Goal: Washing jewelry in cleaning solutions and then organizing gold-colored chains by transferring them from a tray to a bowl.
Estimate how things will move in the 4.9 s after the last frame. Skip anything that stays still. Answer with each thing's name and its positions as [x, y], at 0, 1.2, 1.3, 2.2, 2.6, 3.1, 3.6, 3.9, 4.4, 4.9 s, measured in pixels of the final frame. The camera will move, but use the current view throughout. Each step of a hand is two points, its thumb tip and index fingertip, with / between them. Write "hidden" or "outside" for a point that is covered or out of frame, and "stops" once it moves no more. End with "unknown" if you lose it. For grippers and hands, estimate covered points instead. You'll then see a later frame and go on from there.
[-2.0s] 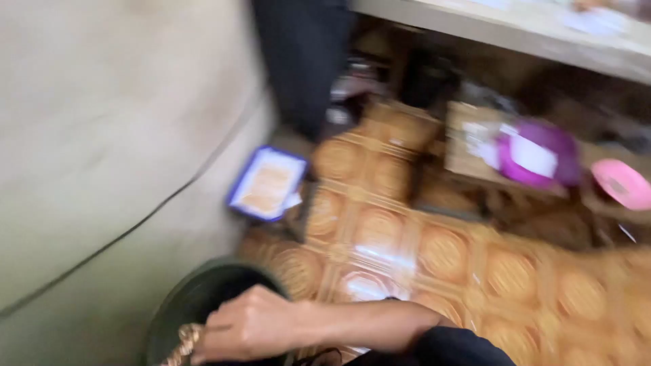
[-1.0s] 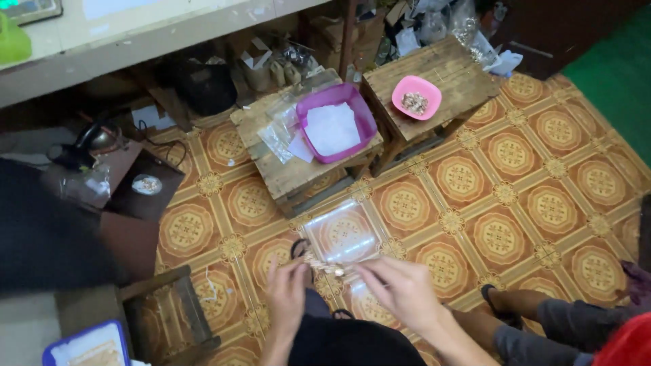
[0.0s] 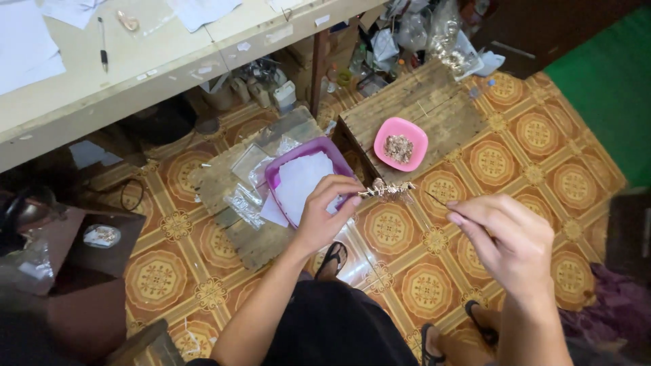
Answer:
wire hook with bunch of gold chains: [389, 189] [379, 213] [379, 214] [353, 191] [359, 184] [365, 182] [360, 202] [364, 191] [366, 197] [350, 197]
left hand: [358, 199]/[363, 189] [322, 181]/[325, 177] [315, 174]/[319, 172] [343, 200]/[342, 187] [343, 192]/[344, 180] [349, 186]/[351, 183] [342, 193]/[347, 189] [340, 199]/[346, 188] [350, 208]/[355, 202] [326, 207]/[331, 202]
right hand: [450, 213]/[446, 212] [406, 221]/[402, 219] [406, 229]/[407, 225] [383, 207]/[386, 203] [394, 198]/[396, 195] [401, 195]/[402, 192] [399, 189]/[399, 196] [391, 195]/[388, 194] [403, 213]/[404, 207] [381, 206]/[377, 204]

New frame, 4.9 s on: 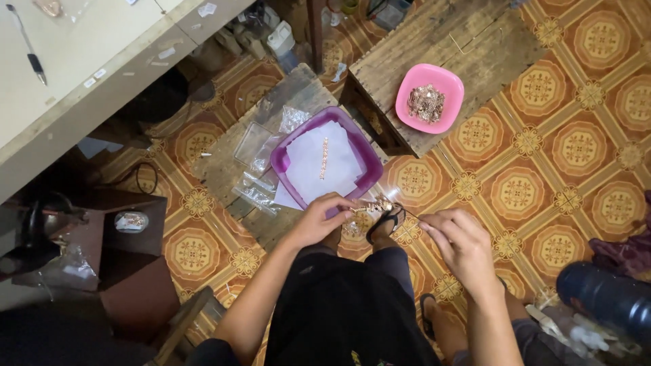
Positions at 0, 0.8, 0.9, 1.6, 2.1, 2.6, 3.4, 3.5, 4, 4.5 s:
wire hook with bunch of gold chains: [379, 206] [414, 202] [422, 208] [422, 209] [397, 202] [369, 216] [371, 236] [373, 236] [382, 224] [391, 231]
left hand: [352, 216]/[356, 208] [319, 177]/[324, 171] [318, 167]/[321, 164] [307, 182]/[315, 183] [319, 205]/[321, 203] [355, 221]/[354, 205] [341, 216]/[345, 215] [345, 220]/[350, 219] [366, 227]/[373, 220] [376, 235]/[376, 229]
right hand: [422, 224]/[417, 222] [452, 222]/[451, 220] [457, 231]/[459, 227] [458, 236]/[460, 231] [436, 235]/[439, 228] [402, 253]/[406, 247] [419, 229]/[417, 234] [420, 229]/[419, 236] [436, 257]/[431, 255] [445, 267]/[448, 263]

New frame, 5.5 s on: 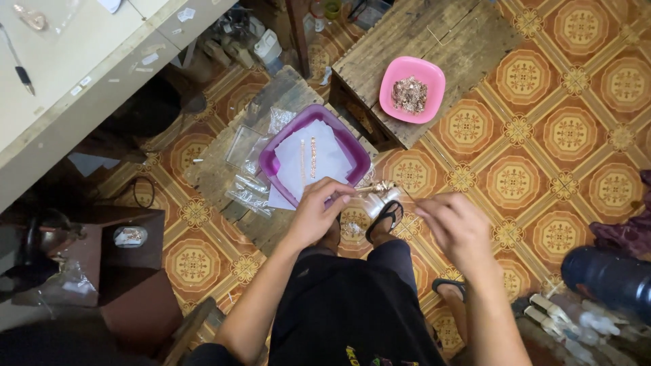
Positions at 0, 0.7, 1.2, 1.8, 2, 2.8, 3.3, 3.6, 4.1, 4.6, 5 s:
wire hook with bunch of gold chains: [381, 187] [416, 218] [418, 217] [411, 212] [408, 207] [382, 216] [391, 213] [402, 217] [399, 216] [392, 211] [373, 217]
gold chain: hidden hidden [320, 137] [321, 160] [323, 154] stops
left hand: [350, 199]/[356, 190] [324, 159]/[326, 154] [316, 156]/[320, 151] [329, 195]/[329, 196] [369, 204]/[371, 199] [359, 214]/[360, 202] [359, 200]/[362, 196] [373, 198]/[379, 185] [373, 194]/[376, 182] [370, 197]/[376, 180] [344, 201]/[347, 186]
right hand: [421, 209]/[420, 205] [439, 232]/[436, 231] [447, 241]/[448, 237] [445, 236]/[445, 232] [434, 232]/[437, 227] [429, 231]/[429, 223] [431, 217]/[432, 213] [453, 208]/[443, 215] [457, 200]/[450, 212] [462, 198]/[458, 196] [456, 166]/[448, 180]

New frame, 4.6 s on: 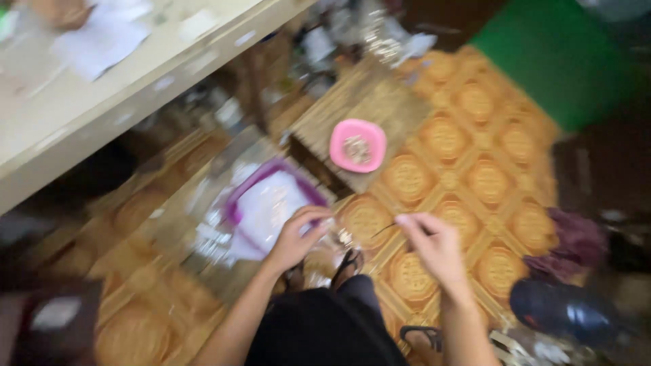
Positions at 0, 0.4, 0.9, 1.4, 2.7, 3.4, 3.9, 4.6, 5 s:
wire hook with bunch of gold chains: [346, 238] [330, 242] [329, 231] [333, 223] [368, 213] [358, 185] [372, 235] [371, 243] [365, 217]
thin gold chain: hidden hidden hidden hidden hidden [333, 192] [305, 198] [287, 202] [291, 204]
left hand: [327, 228]/[331, 214] [304, 230]/[306, 217] [302, 220]/[302, 210] [315, 208]/[315, 201] [357, 216]/[360, 207] [320, 200]/[326, 192] [288, 202]/[292, 198] [285, 234]/[294, 233] [289, 233]/[292, 229]
right hand: [399, 221]/[397, 220] [390, 193]/[385, 204] [389, 184]/[384, 198] [374, 220]/[375, 219] [430, 223]/[426, 229] [385, 202]/[385, 199] [390, 242]/[388, 242] [399, 252]/[398, 251] [387, 236]/[387, 233]

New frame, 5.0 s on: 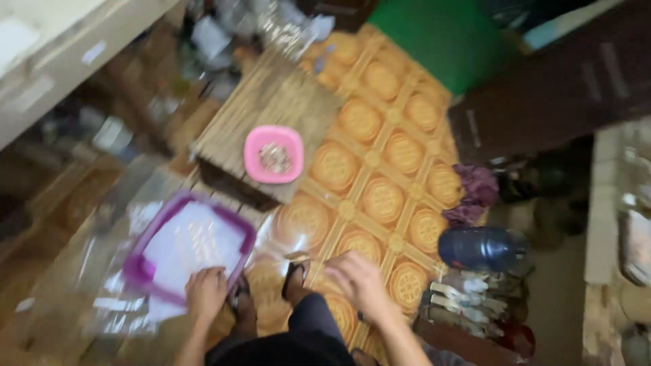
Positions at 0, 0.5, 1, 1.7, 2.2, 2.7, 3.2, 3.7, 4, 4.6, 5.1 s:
wire hook with bunch of gold chains: [300, 256] [270, 265] [266, 273] [304, 296] [322, 281] [270, 267] [228, 257] [236, 237] [267, 269] [298, 278] [292, 277]
gold link chain: hidden hidden hidden hidden hidden hidden [206, 277] [212, 263] [178, 253] [179, 239] [186, 250]
left hand: [221, 276]/[224, 270] [247, 267]/[251, 257] [249, 271]/[243, 268] [255, 273]/[260, 271] [300, 278]/[300, 271] [265, 274]/[267, 262] [198, 285]/[206, 271] [194, 278]/[197, 261] [194, 265]/[197, 257] [188, 258]/[192, 252] [193, 286]/[203, 285]
right hand: [327, 272]/[327, 268] [292, 287]/[294, 282] [299, 261]/[302, 264] [329, 257]/[328, 261] [376, 301]/[368, 290] [333, 260]/[327, 255] [289, 248]/[287, 242] [270, 244]/[269, 243] [297, 260]/[295, 258] [324, 284]/[322, 279] [323, 286]/[320, 280]

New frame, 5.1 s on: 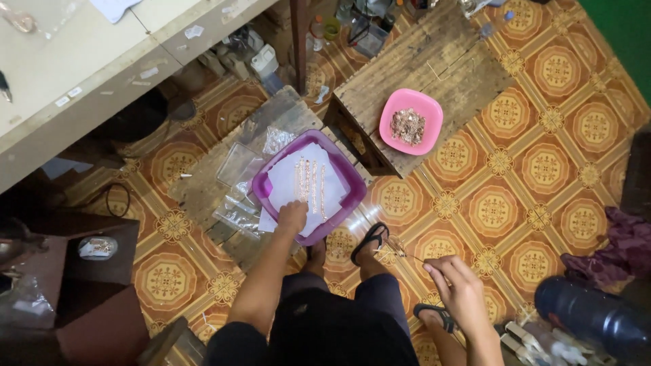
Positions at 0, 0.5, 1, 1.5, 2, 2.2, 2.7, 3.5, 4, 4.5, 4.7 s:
wire hook with bunch of gold chains: [397, 247] [376, 242] [362, 243] [367, 270] [370, 245] [396, 251] [381, 207] [394, 256] [393, 257] [368, 247] [330, 244]
fine gold chain: hidden hidden hidden hidden hidden hidden [350, 208] [308, 186] [292, 179] [288, 196] [288, 196]
left hand: [296, 213]/[303, 216] [358, 238]/[363, 226] [357, 237]/[357, 233] [333, 239]/[338, 236] [348, 245]/[358, 231] [377, 252]/[381, 244] [325, 219]/[329, 214] [289, 173]/[292, 173] [285, 211]/[288, 211] [271, 214]/[273, 204] [306, 238]/[309, 226]
right hand: [426, 271]/[425, 264] [413, 271]/[415, 266] [396, 265]/[397, 261] [424, 241]/[420, 252] [430, 276]/[422, 274] [460, 281]/[452, 277] [399, 233]/[399, 232] [418, 275]/[420, 268] [418, 274]/[419, 268] [396, 262]/[391, 260] [367, 263]/[361, 262]

